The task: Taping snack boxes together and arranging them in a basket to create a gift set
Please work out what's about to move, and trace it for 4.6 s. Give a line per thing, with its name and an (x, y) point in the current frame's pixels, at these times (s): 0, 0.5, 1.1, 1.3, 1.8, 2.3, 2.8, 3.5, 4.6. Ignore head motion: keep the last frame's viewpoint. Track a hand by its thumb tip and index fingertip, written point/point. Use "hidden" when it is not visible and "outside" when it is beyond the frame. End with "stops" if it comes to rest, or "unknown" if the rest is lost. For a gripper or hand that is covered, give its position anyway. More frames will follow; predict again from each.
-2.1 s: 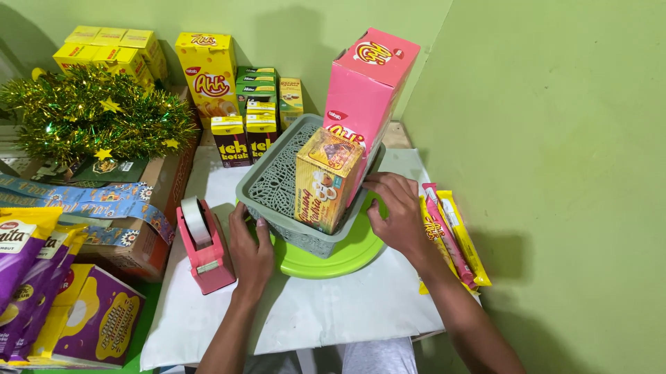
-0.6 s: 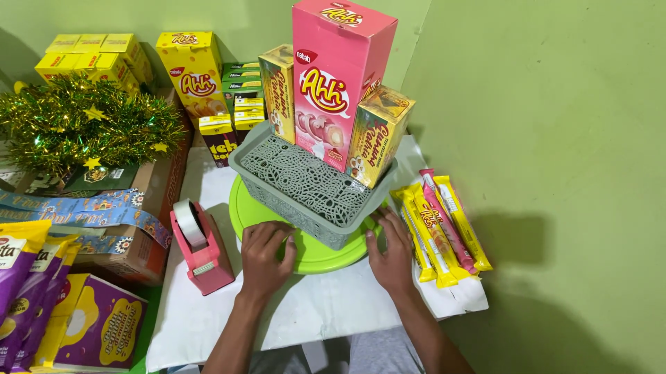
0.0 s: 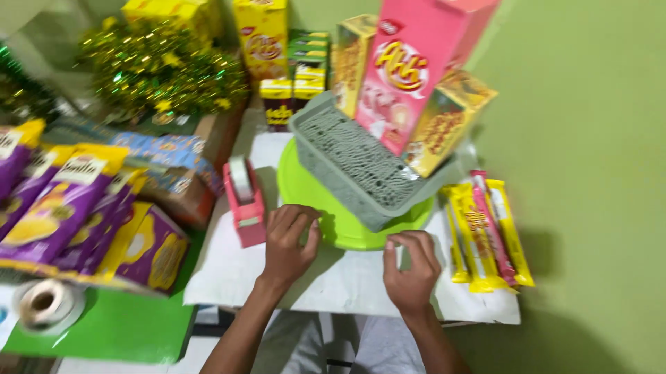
piece of clear tape: hidden hidden (244, 220) (246, 219) (249, 231) (249, 236) (249, 238) (254, 236) (251, 255)
left hand: (313, 220)/(319, 220) (234, 215)/(232, 218) (245, 212)/(248, 214) (244, 213)/(247, 217) (252, 232)/(254, 239) (254, 234)/(256, 242) (242, 237)/(250, 238) (252, 233)/(236, 218) (245, 252)/(233, 234)
right hand: (392, 239)/(391, 239) (256, 246)/(265, 211) (252, 234)/(252, 212) (254, 235)/(252, 212) (254, 234)/(256, 210) (249, 241)/(245, 244) (252, 241)/(247, 245) (255, 241)/(248, 246) (260, 254)/(256, 262)

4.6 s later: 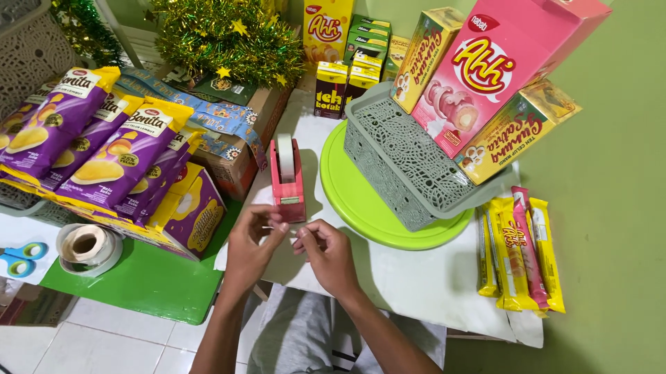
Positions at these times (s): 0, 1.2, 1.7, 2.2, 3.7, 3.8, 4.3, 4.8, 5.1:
lime green turntable: (396, 182) (396, 182) (396, 182) (396, 182) (407, 189) stops
piece of clear tape: (293, 231) (403, 231) (414, 239) (448, 231) (465, 230) (465, 229) (467, 229) (462, 227) (462, 226)
left hand: (288, 226)/(277, 208) (399, 230)/(398, 229) (415, 243)/(412, 243) (431, 237)/(437, 219) (383, 184)/(378, 155) (404, 206)/(383, 151) stops
right hand: (302, 232)/(297, 238) (408, 238)/(415, 217) (415, 242)/(416, 232) (458, 237)/(459, 233) (465, 230)/(465, 227) (465, 229)/(465, 225) (469, 230)/(469, 226) (463, 230)/(464, 226) (463, 227)/(464, 224)

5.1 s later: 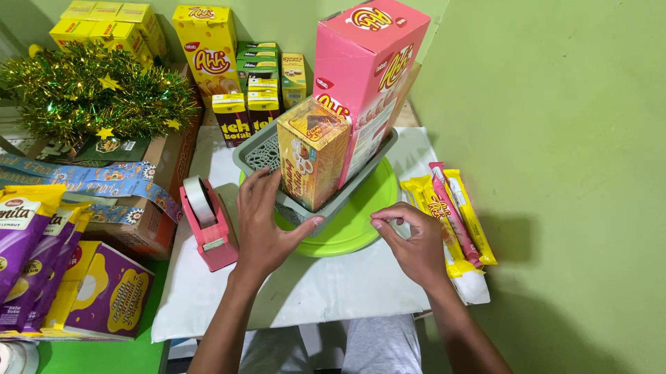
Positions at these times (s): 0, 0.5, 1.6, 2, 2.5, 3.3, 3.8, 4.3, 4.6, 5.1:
grey basket with attached snack boxes: (313, 177) (323, 175) (331, 178) (331, 179) (329, 175) stops
piece of clear tape: (373, 220) (369, 217) (343, 211) (323, 192) (314, 171) (305, 195) (303, 220) (282, 191) (274, 189) (272, 189)
left hand: (321, 218)/(283, 171) (303, 209)/(274, 156) (284, 189)/(253, 151) (286, 191)/(258, 155) (287, 191)/(269, 188) (292, 196)/(297, 194) (285, 223)/(286, 218) (271, 201)/(272, 191) (268, 202)/(268, 194) (266, 206)/(269, 197)
right hand: (374, 221)/(374, 218) (369, 218)/(373, 198) (340, 212)/(340, 209) (324, 195)/(325, 186) (313, 174)/(318, 163) (317, 196)/(319, 189) (315, 221)/(318, 218) (295, 196)/(288, 195) (290, 190)/(281, 189) (286, 183)/(277, 183)

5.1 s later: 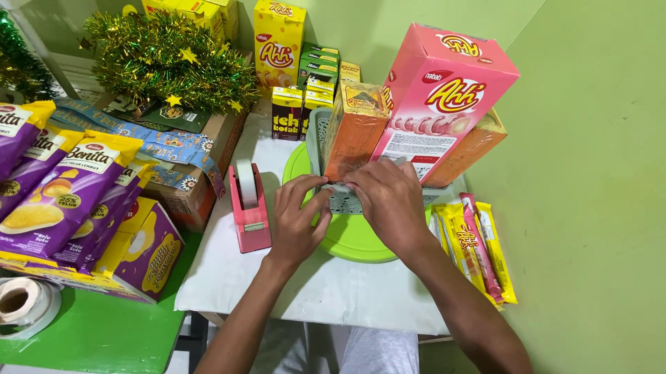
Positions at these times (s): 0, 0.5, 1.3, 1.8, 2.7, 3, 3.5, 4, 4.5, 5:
left hand: (324, 200)/(332, 193) (326, 202)/(341, 194) (326, 203)/(341, 189) (339, 195)/(313, 129) (338, 200)/(327, 147) stops

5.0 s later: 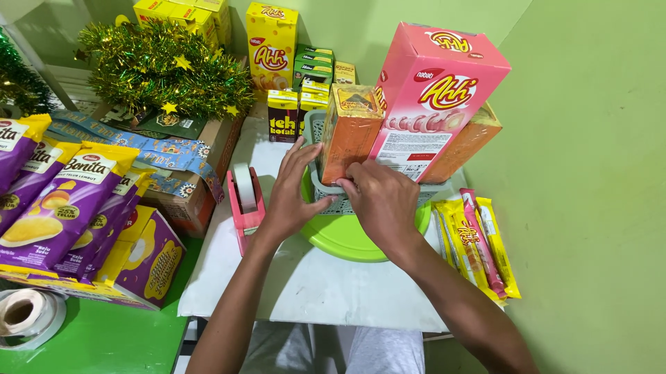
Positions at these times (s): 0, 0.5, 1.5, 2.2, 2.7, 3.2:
right hand: (346, 180)/(350, 178) (351, 175)/(354, 175) (343, 195)/(339, 196) (342, 205)/(344, 191) stops

